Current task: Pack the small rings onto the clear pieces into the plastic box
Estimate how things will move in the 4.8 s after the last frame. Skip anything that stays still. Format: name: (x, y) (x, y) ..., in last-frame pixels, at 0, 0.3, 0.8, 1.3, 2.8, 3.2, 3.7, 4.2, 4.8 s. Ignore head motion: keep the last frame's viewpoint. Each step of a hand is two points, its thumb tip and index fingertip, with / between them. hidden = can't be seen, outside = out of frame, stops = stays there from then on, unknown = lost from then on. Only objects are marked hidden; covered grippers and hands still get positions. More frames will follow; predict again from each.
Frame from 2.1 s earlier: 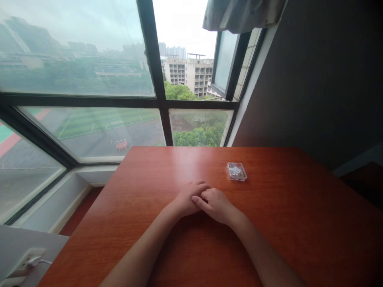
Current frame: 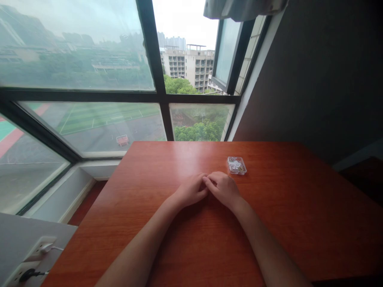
clear plastic box base: (236, 167) (234, 167) (233, 167) (203, 176) (183, 172) (164, 163) (159, 159) (156, 157) (164, 160)
clear plastic box lid: (236, 164) (234, 164) (233, 164) (203, 173) (207, 175) (207, 176) (207, 176) (205, 179) (206, 182)
bunch of small colored rings: (236, 167) (234, 167) (233, 167) (203, 175) (182, 174) (163, 165) (167, 174) stops
left hand: (206, 189)/(211, 186) (206, 190)/(212, 188) (207, 190)/(213, 189) (189, 174)/(192, 170) (186, 184)/(185, 161) (163, 172)/(169, 156) (160, 171)/(163, 151) (162, 168)/(158, 148) (171, 169)/(164, 148)
right hand: (205, 178)/(209, 186) (229, 167)/(234, 162) (231, 168)/(234, 164) (202, 181)/(205, 170) (202, 180)/(204, 165) (201, 182)/(203, 166) (200, 183)/(203, 166) (199, 187)/(202, 168) (200, 192)/(202, 173)

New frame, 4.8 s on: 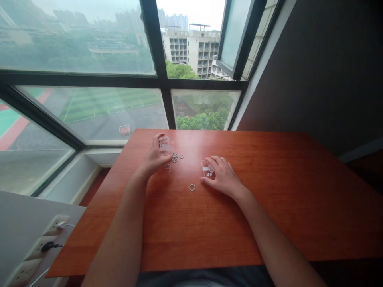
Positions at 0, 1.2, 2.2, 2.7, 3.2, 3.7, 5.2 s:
clear plastic box base: (166, 147) (171, 147) (178, 145) stops
clear plastic box lid: (208, 169) (206, 161) (186, 166) stops
left hand: (173, 155)/(166, 135) (179, 151)/(167, 140) (164, 148)/(161, 141) (209, 173)/(211, 173) (212, 181)/(217, 179) stops
right hand: (203, 179)/(205, 161) (209, 163)/(204, 163) (204, 170)/(204, 158) (213, 170)/(211, 171) (215, 172)/(211, 170) (214, 172)/(211, 170) (219, 166)/(219, 165)

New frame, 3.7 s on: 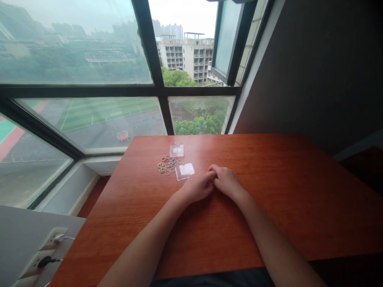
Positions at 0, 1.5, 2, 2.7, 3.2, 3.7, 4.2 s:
right hand: (213, 176)/(209, 174) (217, 171)/(217, 169) stops

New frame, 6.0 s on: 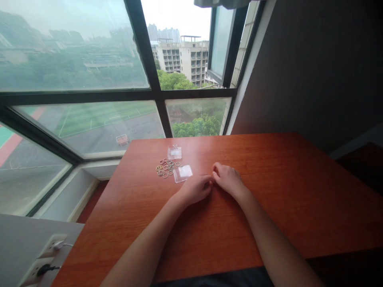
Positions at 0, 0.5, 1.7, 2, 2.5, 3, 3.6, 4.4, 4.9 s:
left hand: (210, 186)/(214, 186) (210, 186)/(213, 187) (211, 185)/(214, 186) (211, 185)/(214, 186) (211, 185)/(214, 186) (210, 186)/(214, 186) (210, 185)/(214, 187) (171, 158)/(166, 152) (173, 161)/(172, 161)
right hand: (215, 172)/(214, 171) (215, 172)/(215, 170) (215, 172)/(215, 171) (215, 172)/(215, 171) (215, 172)/(215, 171) (215, 173)/(215, 171) (215, 173)/(215, 171) (205, 179)/(201, 167) (196, 187)/(191, 174)

